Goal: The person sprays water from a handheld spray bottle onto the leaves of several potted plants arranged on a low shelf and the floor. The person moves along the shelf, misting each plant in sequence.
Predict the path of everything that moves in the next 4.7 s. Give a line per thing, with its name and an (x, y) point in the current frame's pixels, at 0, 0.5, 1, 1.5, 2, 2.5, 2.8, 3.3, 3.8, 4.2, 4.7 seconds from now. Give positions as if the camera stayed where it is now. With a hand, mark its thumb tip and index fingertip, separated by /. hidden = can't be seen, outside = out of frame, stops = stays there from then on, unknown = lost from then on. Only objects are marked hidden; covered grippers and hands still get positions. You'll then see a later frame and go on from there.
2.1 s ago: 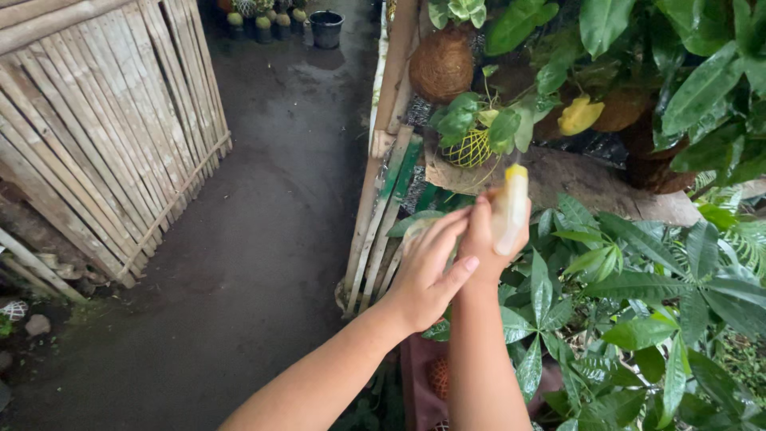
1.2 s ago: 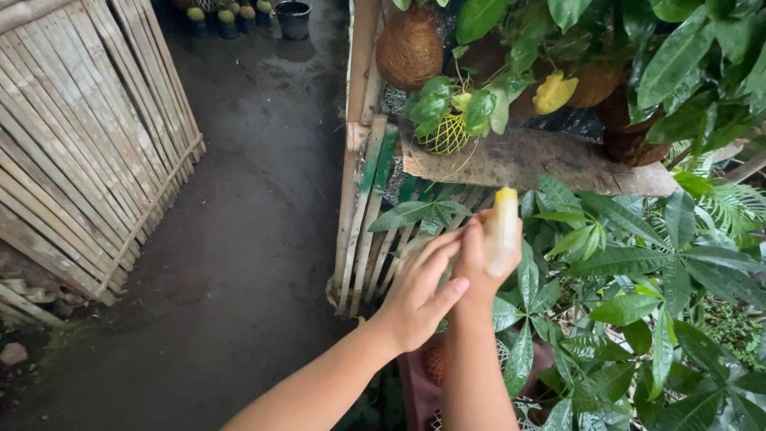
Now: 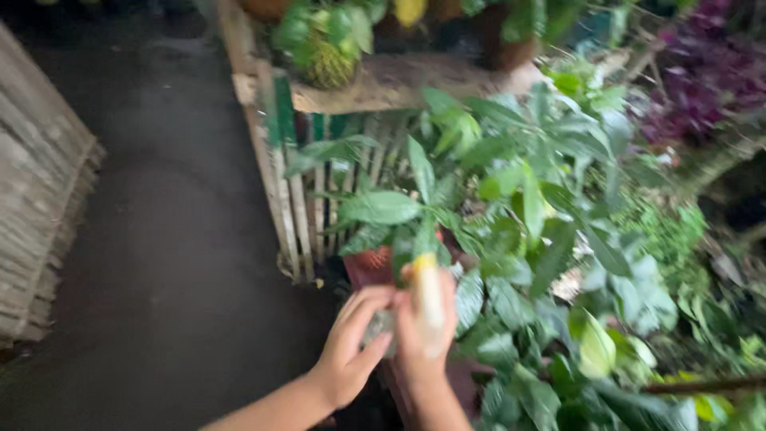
clear spray bottle with yellow nozzle: (421, 309) outside outside outside outside outside outside outside outside outside outside
left hand: (386, 338)/(392, 302) outside outside/(507, 430) outside outside outside outside outside outside outside outside
right hand: (402, 300)/(413, 275) (480, 419)/(493, 401) (510, 412)/(519, 396) outside outside outside outside outside outside outside outside

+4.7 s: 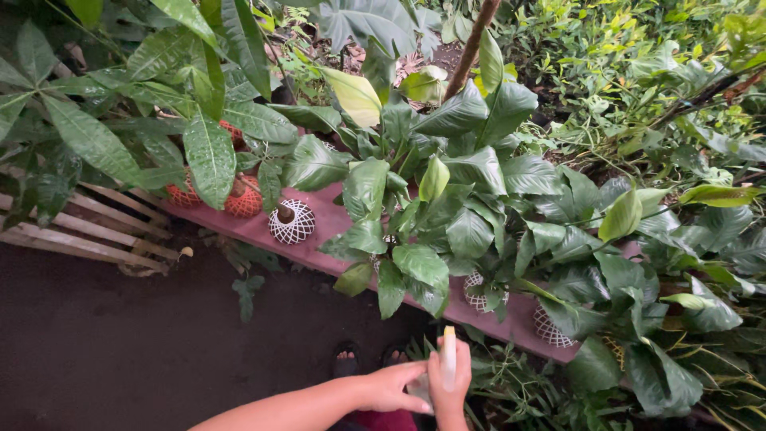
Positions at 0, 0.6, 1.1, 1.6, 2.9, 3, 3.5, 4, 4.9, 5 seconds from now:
clear spray bottle with yellow nozzle: (443, 365) (430, 323) (407, 309) (418, 326) (494, 327) (491, 326) (473, 324) (442, 267) (410, 222) (409, 218)
left hand: (424, 411)/(441, 371) (423, 370)/(424, 325) (408, 339)/(402, 314) (418, 349)/(412, 334) (489, 370)/(491, 336) (490, 365)/(494, 340) (475, 363)/(473, 350) (435, 299)/(429, 277) (375, 227)/(368, 224) (379, 237)/(371, 233)
right hand: (435, 355)/(444, 344) (421, 314)/(426, 304) (395, 300)/(395, 292) (405, 320)/(404, 311) (479, 319)/(483, 308) (477, 319)/(481, 310) (461, 319)/(462, 311) (426, 260)/(427, 250) (391, 218)/(389, 207) (392, 214)/(389, 204)

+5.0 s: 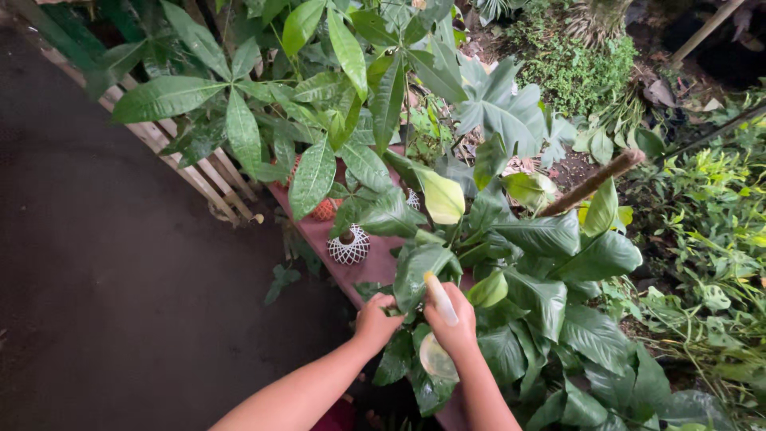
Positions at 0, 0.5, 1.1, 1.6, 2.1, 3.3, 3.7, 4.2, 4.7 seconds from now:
clear spray bottle with yellow nozzle: (442, 320) (452, 332) (437, 365) (454, 347) (445, 324) (446, 368) (422, 374) (493, 404) (523, 392)
left hand: (406, 315)/(401, 307) (406, 280)/(402, 279) (393, 218)/(396, 216) (387, 247)/(385, 248) (388, 280)/(387, 273) (401, 305)/(395, 281) (391, 261)/(389, 255) (397, 277)/(394, 266) (436, 332)/(436, 323)
right hand: (428, 306)/(431, 294) (450, 311)/(458, 300) (431, 347)/(438, 338) (454, 324)/(461, 322) (439, 309)/(446, 298) (440, 353)/(445, 343) (418, 359)/(424, 349) (492, 382)/(501, 376) (518, 374)/(525, 365)

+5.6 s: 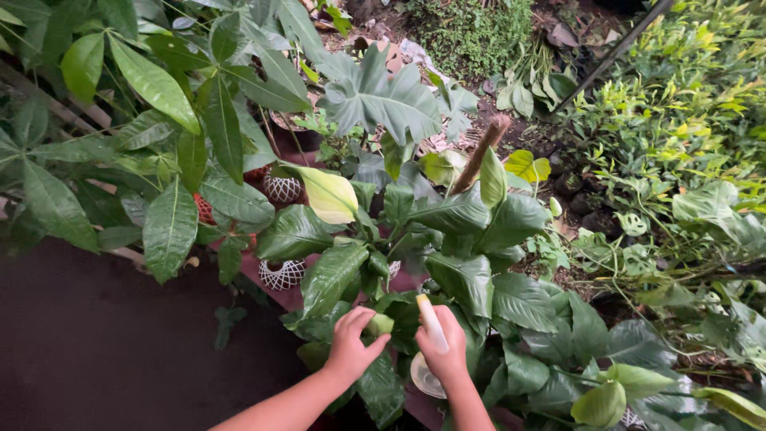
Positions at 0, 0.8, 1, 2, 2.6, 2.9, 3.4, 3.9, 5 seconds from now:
clear spray bottle with yellow nozzle: (432, 339) (486, 394) (486, 421) (474, 396) (500, 394) outside outside outside outside
left hand: (387, 336)/(375, 317) (398, 335)/(386, 314) (405, 332)/(392, 308) (407, 327)/(390, 287) (414, 385)/(409, 348) outside/(467, 411) outside outside outside
right hand: (421, 329)/(424, 314) (482, 378)/(491, 366) (482, 403)/(491, 396) (462, 380)/(470, 368) (494, 378)/(506, 364) (481, 418)/(490, 408) outside outside outside

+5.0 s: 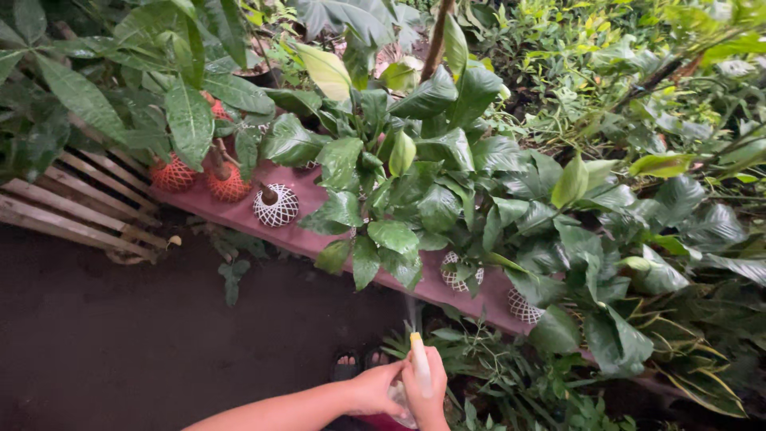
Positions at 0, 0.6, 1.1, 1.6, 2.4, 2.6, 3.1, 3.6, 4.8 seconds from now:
clear spray bottle with yellow nozzle: (416, 375) (492, 373) (545, 383) (531, 383) (500, 372) (511, 368) (547, 330) (564, 308) (582, 284)
left hand: (404, 418)/(419, 366) (473, 422)/(483, 370) outside/(530, 374) outside/(521, 383) (496, 427)/(495, 377) (505, 423)/(506, 375) (537, 390)/(531, 325) (548, 361)/(546, 301) (571, 335)/(565, 280)
right hand: (408, 364)/(413, 356) (481, 356)/(488, 350) (532, 367)/(541, 359) (516, 372)/(526, 362) (488, 353)/(493, 349) (499, 356)/(504, 347) (534, 320)/(546, 306) (552, 294)/(564, 283) (568, 271)/(577, 266)

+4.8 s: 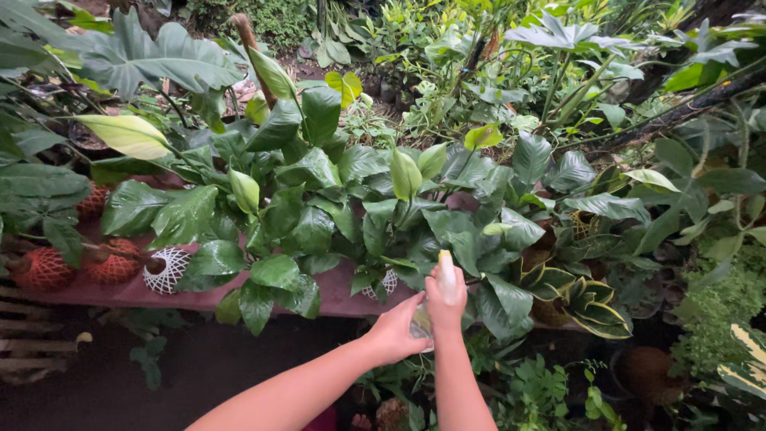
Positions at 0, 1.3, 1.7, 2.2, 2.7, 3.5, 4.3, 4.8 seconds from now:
clear spray bottle with yellow nozzle: (440, 287) (463, 373) (458, 397) (434, 402) (425, 387) (398, 370) (338, 346) (290, 351)
left hand: (432, 346)/(422, 289) (437, 428)/(444, 365) outside/(442, 387) outside/(430, 405) outside/(414, 383) (396, 427)/(388, 372) (339, 380)/(330, 353) (295, 383)/(282, 357)
right hand: (430, 276)/(438, 269) (454, 357)/(463, 350) (448, 379)/(454, 374) (423, 387)/(433, 378) (415, 374)/(425, 362) (390, 360)/(394, 351) (327, 344)/(327, 332) (276, 352)/(275, 341)

